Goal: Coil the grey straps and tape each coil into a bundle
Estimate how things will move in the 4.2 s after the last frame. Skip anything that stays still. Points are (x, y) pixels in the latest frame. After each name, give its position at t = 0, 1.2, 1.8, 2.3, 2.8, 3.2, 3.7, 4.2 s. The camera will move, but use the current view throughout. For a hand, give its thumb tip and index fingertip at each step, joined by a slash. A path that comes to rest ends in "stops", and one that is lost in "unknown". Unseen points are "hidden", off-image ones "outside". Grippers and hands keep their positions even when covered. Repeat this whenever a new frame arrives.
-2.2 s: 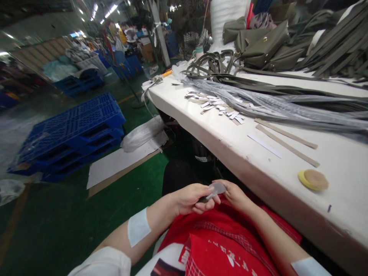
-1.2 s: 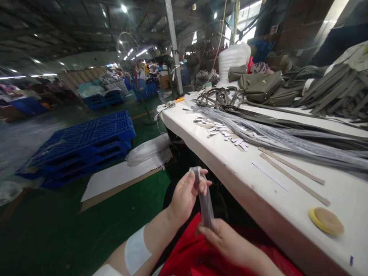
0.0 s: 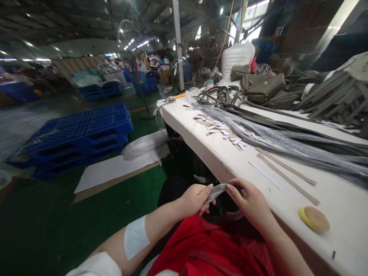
grey strap in plastic sleeve: (217, 192) (213, 187) (201, 169) (213, 194) (216, 192) (220, 217) (220, 251) (226, 242)
white paper strip: (265, 174) (265, 174) (265, 174) (265, 174) (265, 174) (265, 174) (265, 174) (258, 168)
left hand: (213, 184)/(215, 204) (214, 194)/(207, 194) (190, 153)/(206, 161) (213, 190)/(206, 208) (209, 178)/(220, 188) (223, 198)/(227, 199) (228, 227)/(228, 235) (226, 226)/(223, 237)
right hand: (227, 186)/(226, 187) (221, 200)/(220, 211) (202, 202)/(200, 209) (225, 195)/(226, 201) (224, 191)/(211, 194) (218, 214)/(220, 215) (223, 246)/(222, 242) (264, 172)/(263, 173)

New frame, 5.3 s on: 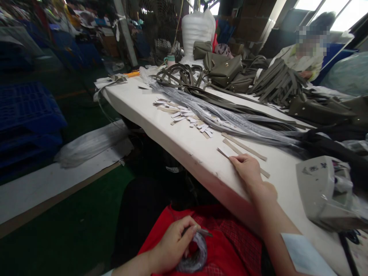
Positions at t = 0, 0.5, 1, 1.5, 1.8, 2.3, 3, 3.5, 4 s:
grey strap in plastic sleeve: (195, 251) (195, 253) (194, 261) (195, 273) outside outside outside outside (192, 258)
white paper strip: (227, 156) (231, 153) (218, 206) outside (198, 273) (206, 260) (204, 256) (205, 261) (203, 256)
left hand: (199, 226)/(199, 235) (198, 228)/(198, 235) (195, 233)/(200, 238) (198, 244)/(205, 246) (197, 247)/(203, 250) (207, 257)/(203, 262) (205, 247)/(201, 258) (209, 265)/(200, 250) (205, 242)/(200, 228)
right hand: (232, 157)/(231, 160) (235, 156)/(235, 157) (233, 200)/(224, 201) outside (200, 262)/(203, 263) (206, 242)/(209, 254) (205, 246)/(207, 258) (203, 256)/(210, 258) (211, 257)/(199, 233)

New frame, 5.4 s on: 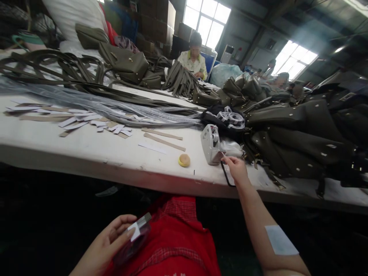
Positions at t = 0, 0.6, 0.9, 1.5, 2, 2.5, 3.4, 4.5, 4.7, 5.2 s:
grey strap in plastic sleeve: (132, 240) (134, 215) (126, 217) (109, 218) (105, 223) (108, 222) (131, 216) (141, 245) (137, 249) (137, 245)
white paper strip: (135, 231) (134, 216) (124, 220) (113, 229) (105, 226) (111, 231) (128, 208) (143, 236) (139, 238) (137, 234)
piece of clear tape: (222, 156) (153, 207) (129, 222) hidden hidden hidden hidden hidden hidden hidden
piece of clear tape: hidden hidden hidden hidden hidden hidden (230, 144) (146, 233) (139, 239) (142, 232)
left hand: (139, 226)/(134, 219) (135, 214)/(132, 209) (125, 220)/(125, 214) (111, 231)/(106, 225) (100, 222)/(102, 219) (102, 235)/(109, 227) (130, 201)/(130, 201) (147, 222)/(150, 225) (141, 225)/(147, 231) (147, 239)/(153, 227)
right hand: (224, 156)/(221, 159) (160, 209)/(158, 217) (128, 225)/(132, 238) (118, 224)/(103, 237) (107, 237)/(109, 243) (116, 234)/(118, 243) (232, 142)/(229, 146) (149, 239)/(147, 221) (142, 240)/(141, 233) (147, 231)/(142, 231)

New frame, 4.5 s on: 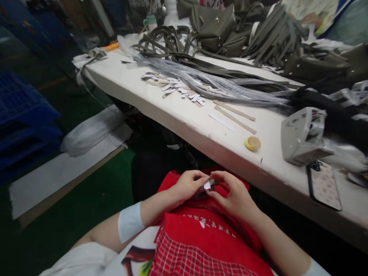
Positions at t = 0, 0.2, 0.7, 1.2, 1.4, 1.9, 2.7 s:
grey strap in plastic sleeve: (205, 189) (202, 190) (201, 188) (200, 193) (199, 196) (199, 189) (197, 170)
white paper strip: (207, 185) (204, 184) (202, 181) (204, 180) (203, 182) (202, 177) (199, 171)
piece of clear tape: (211, 184) (204, 185) (205, 181) (205, 180) (203, 182) (203, 177) (199, 173)
left hand: (211, 177)/(211, 181) (206, 177)/(208, 183) (209, 188)/(212, 183) (208, 186)/(212, 183) (209, 185)/(212, 182) (205, 175)/(206, 174) (198, 171)/(199, 166)
right hand: (212, 189)/(213, 176) (207, 187)/(206, 182) (210, 183)/(206, 181) (214, 187)/(204, 181) (212, 192)/(201, 184) (211, 189)/(204, 180) (198, 175)/(198, 182)

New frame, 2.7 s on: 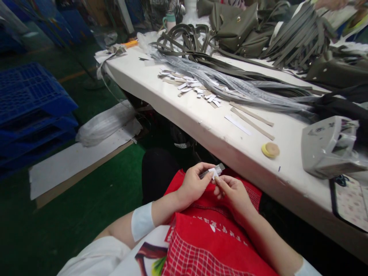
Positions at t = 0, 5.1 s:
right hand: (214, 177)/(212, 185) (204, 162)/(198, 166)

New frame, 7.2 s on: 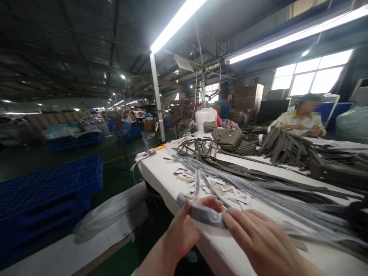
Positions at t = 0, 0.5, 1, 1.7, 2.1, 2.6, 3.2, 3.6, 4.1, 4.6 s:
grey strap in plastic sleeve: (204, 214) (181, 198) outside outside outside outside outside outside outside outside
left hand: (191, 196)/(215, 202) (99, 173)/(120, 172) (187, 260)/(200, 273) outside outside outside outside outside outside outside
right hand: (235, 229)/(218, 221) (285, 221)/(292, 223) outside outside outside outside outside outside outside outside

